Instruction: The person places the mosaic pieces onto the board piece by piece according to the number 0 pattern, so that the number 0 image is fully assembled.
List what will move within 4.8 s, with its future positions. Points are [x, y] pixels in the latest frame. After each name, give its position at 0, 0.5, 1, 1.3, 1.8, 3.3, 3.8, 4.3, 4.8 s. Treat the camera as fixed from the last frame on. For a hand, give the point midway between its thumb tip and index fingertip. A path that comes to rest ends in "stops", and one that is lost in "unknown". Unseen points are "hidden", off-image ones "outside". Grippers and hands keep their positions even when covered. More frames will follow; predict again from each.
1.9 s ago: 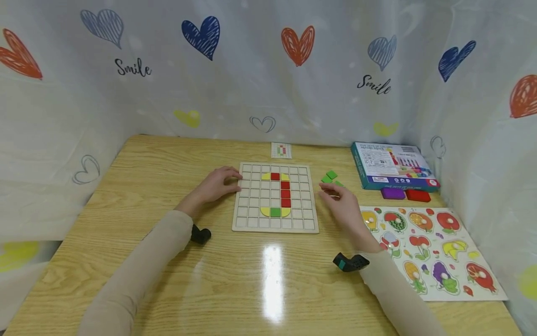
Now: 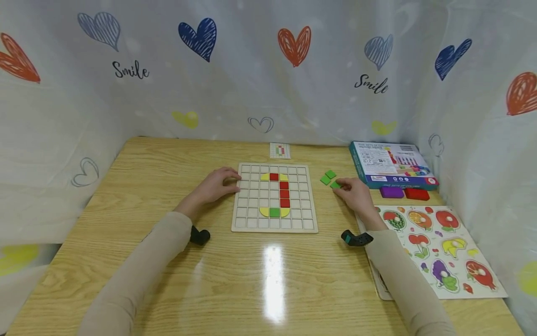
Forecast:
green square mosaic tile: [335, 186] [331, 183] [306, 182] [286, 182] [270, 184] [264, 184] stops
right hand: [334, 184] [331, 183] [303, 183] [283, 182] [269, 183] [272, 179] [312, 177] [333, 184] [328, 182]

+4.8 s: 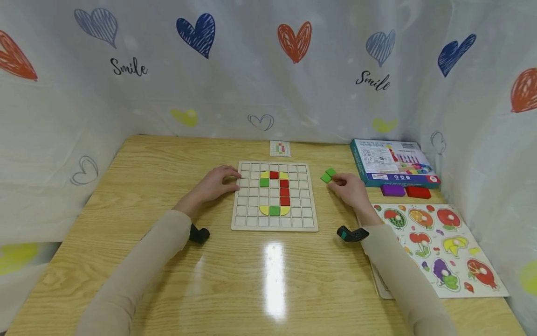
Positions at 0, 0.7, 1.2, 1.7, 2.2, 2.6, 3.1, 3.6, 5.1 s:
green square mosaic tile: [326, 178] [326, 180] [325, 181] [324, 177] [303, 179] [283, 185] [271, 188] [267, 191] [263, 192]
right hand: [329, 180] [325, 180] [323, 180] [322, 175] [301, 180] [282, 185] [269, 189] [266, 191] [261, 192]

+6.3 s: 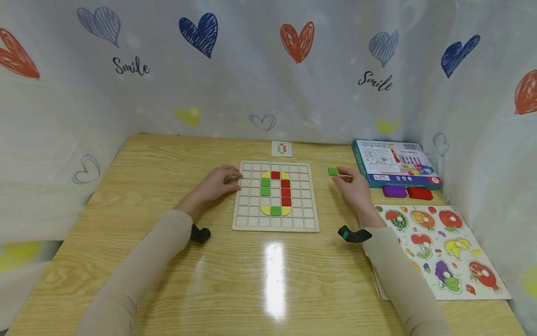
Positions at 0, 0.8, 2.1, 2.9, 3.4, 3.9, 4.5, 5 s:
green square mosaic tile: [333, 171] [333, 171] [331, 174] [316, 176] [296, 184] [276, 196] [267, 200] [265, 200]
right hand: [333, 172] [333, 170] [329, 174] [312, 176] [294, 184] [276, 196] [266, 200] [263, 201]

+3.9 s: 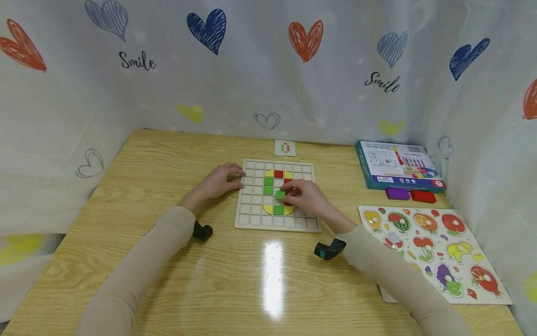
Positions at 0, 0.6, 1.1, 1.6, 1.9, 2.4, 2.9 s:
green square mosaic tile: [280, 195] [271, 199] stops
right hand: [279, 195] [270, 199] stops

